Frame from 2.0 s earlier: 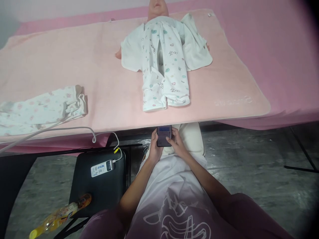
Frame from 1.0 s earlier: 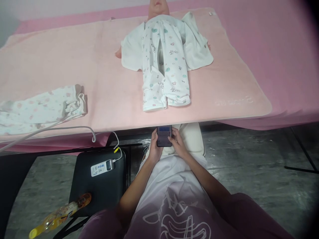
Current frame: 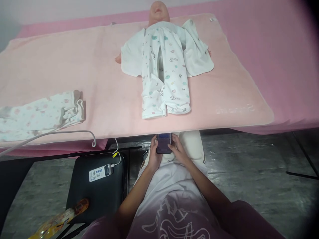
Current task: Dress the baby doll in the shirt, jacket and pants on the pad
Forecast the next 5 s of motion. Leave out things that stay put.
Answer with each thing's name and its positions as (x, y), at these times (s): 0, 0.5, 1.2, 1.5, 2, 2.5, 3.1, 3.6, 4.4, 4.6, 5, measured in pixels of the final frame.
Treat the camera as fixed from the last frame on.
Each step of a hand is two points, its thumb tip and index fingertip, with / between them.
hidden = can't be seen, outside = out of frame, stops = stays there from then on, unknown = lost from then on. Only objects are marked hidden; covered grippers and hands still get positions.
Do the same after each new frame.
left hand: (157, 140)/(158, 135) (157, 140)/(157, 136) (158, 140)/(158, 135) (160, 142)/(158, 134) (163, 144)/(158, 134) (159, 139)/(158, 134) (161, 143)/(158, 134) (161, 143)/(158, 134) (157, 139)/(158, 134) stops

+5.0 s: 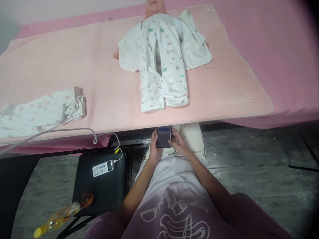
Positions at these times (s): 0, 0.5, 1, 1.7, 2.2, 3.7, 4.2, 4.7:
left hand: (157, 134)/(157, 129) (157, 134)/(158, 129) (157, 135)/(157, 128) (157, 134)/(158, 129) (156, 134)/(157, 129) (159, 133)/(159, 128) (158, 135)/(161, 130) (132, 149)/(145, 151)
right hand: (168, 140)/(168, 129) (168, 140)/(168, 129) (168, 139)/(168, 129) (165, 138)/(168, 129) (162, 141)/(168, 128) (171, 133)/(171, 124) (173, 136)/(173, 127) (199, 145)/(196, 144)

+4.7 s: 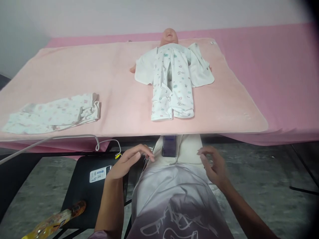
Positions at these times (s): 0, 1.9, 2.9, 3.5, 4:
white baby pants with teal print: (172, 84) (172, 84) (171, 94) (172, 103) (172, 109)
right hand: (202, 155)/(199, 154) (197, 49)/(202, 51) (175, 81)/(187, 73) (180, 109)/(185, 92) (182, 121)/(185, 104)

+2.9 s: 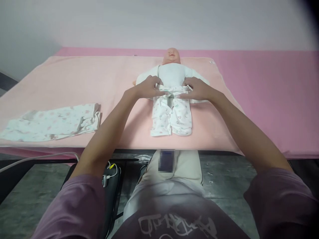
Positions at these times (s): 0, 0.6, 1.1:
white baby pants with teal print: (171, 111) (172, 119) (172, 125)
left hand: (168, 96)/(159, 89) (163, 125)/(159, 107) (162, 135)/(159, 117)
right hand: (176, 98)/(187, 92) (179, 125)/(185, 108) (181, 136)/(184, 120)

